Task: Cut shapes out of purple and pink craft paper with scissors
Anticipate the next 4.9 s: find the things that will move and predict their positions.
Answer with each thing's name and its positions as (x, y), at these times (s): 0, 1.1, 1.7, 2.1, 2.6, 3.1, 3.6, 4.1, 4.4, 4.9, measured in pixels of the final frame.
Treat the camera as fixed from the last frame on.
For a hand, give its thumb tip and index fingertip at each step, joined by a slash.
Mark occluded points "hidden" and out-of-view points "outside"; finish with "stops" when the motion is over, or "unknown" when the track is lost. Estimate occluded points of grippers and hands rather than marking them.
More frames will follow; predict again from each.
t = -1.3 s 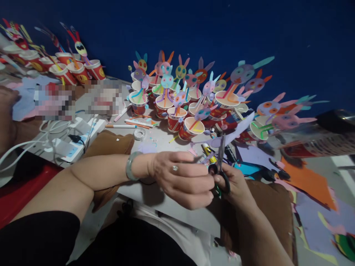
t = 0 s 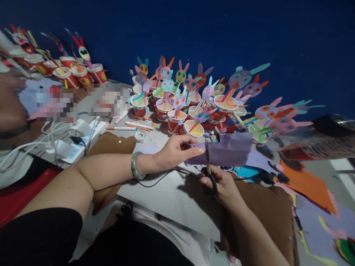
purple paper sheet: (225, 151) (225, 155) (225, 154) (226, 157) (226, 160) (223, 161) (222, 162) (220, 162) stops
left hand: (207, 151)/(199, 150) (208, 155)/(198, 155) (207, 155)/(198, 155) (206, 154)/(197, 154) (206, 154)/(197, 153) (207, 152)/(196, 152) (203, 151)/(195, 152) (204, 154)/(195, 155) (202, 153)/(194, 154) (202, 153)/(192, 154)

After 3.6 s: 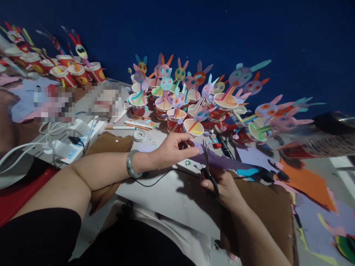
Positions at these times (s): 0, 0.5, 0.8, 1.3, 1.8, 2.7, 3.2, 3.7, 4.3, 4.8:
purple paper sheet: (222, 161) (220, 161) (221, 162) (219, 162) (216, 163) (217, 161) (215, 162) stops

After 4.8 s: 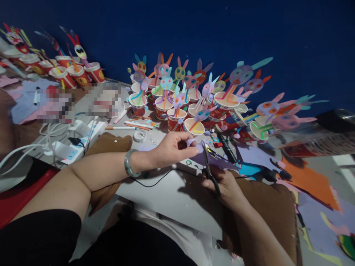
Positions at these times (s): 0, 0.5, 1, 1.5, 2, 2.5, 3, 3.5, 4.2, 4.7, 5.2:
purple paper sheet: (217, 165) (217, 161) (213, 167) (214, 163) (210, 169) (212, 171) (211, 169) (193, 164) (193, 164) (192, 163) (198, 143)

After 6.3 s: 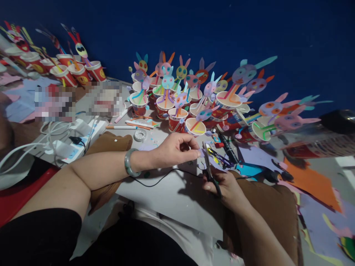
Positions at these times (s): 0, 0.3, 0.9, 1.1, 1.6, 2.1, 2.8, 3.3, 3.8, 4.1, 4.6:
black-handled scissors: (209, 169) (209, 169) (209, 169) (208, 169) (215, 165) (216, 167) (226, 164) (244, 164) (239, 162) (251, 164) (253, 170)
purple paper sheet: (201, 143) (201, 143) (201, 143) (201, 143) (201, 143) (201, 143) (201, 143) (201, 143) (194, 165) (209, 173) (228, 139)
small purple paper cutout: (201, 152) (200, 151) (200, 150) (199, 150) (197, 141) hidden hidden hidden hidden hidden hidden
left hand: (205, 156)/(196, 154) (204, 155)/(196, 153) (202, 151)/(195, 150) (201, 150)/(195, 149) (197, 144)/(193, 143) (152, 161)/(159, 157) (162, 159)/(159, 151) (172, 153)/(177, 152) (174, 155)/(175, 156) (186, 154)/(184, 151) (186, 148)/(185, 143)
right hand: (200, 183)/(207, 185) (198, 183)/(206, 185) (198, 182)/(209, 184) (199, 183)/(208, 184) (204, 177)/(213, 182) (201, 173)/(211, 175) (207, 165)/(213, 168) (220, 163)/(223, 167) (217, 161)/(221, 164) (220, 162)/(230, 160) (215, 165)/(232, 161)

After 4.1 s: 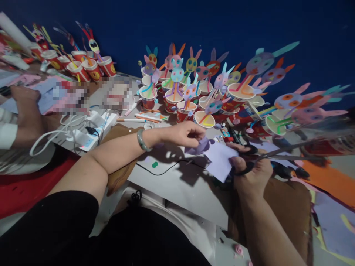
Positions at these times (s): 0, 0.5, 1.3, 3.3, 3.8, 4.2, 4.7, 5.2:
black-handled scissors: (262, 156) (264, 162) (264, 163) (271, 158) (267, 155) (262, 153) (291, 162) outside
purple paper sheet: (217, 157) (238, 124) (219, 141) (227, 142) (223, 143) (216, 144) (231, 146) (339, 203)
left hand: (194, 145)/(192, 142) (195, 139)/(194, 135) (199, 146)/(193, 146) (174, 144)/(182, 143) (145, 152)/(151, 158) (201, 141)/(204, 139) (197, 143)/(196, 143) (195, 140)/(194, 140)
right hand: (229, 153)/(240, 153) (223, 156)/(242, 153) (231, 153)/(243, 155) (246, 152)/(253, 151) (242, 152)/(248, 149) (234, 150)/(242, 149) (252, 152)/(264, 154) outside

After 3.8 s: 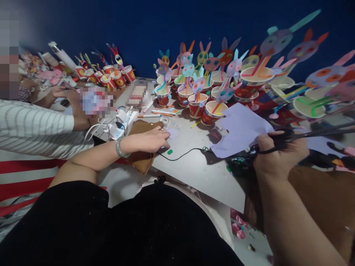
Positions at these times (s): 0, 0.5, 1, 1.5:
black-handled scissors: (291, 137) (285, 136) (314, 138) hidden
purple paper sheet: (240, 131) (233, 133) (247, 130) outside
left hand: (162, 141)/(167, 147) (212, 127)/(215, 125) (209, 131)/(210, 131) (207, 128)/(207, 129)
right hand: (260, 136)/(268, 134) (252, 136)/(261, 135) (268, 133)/(281, 134) outside

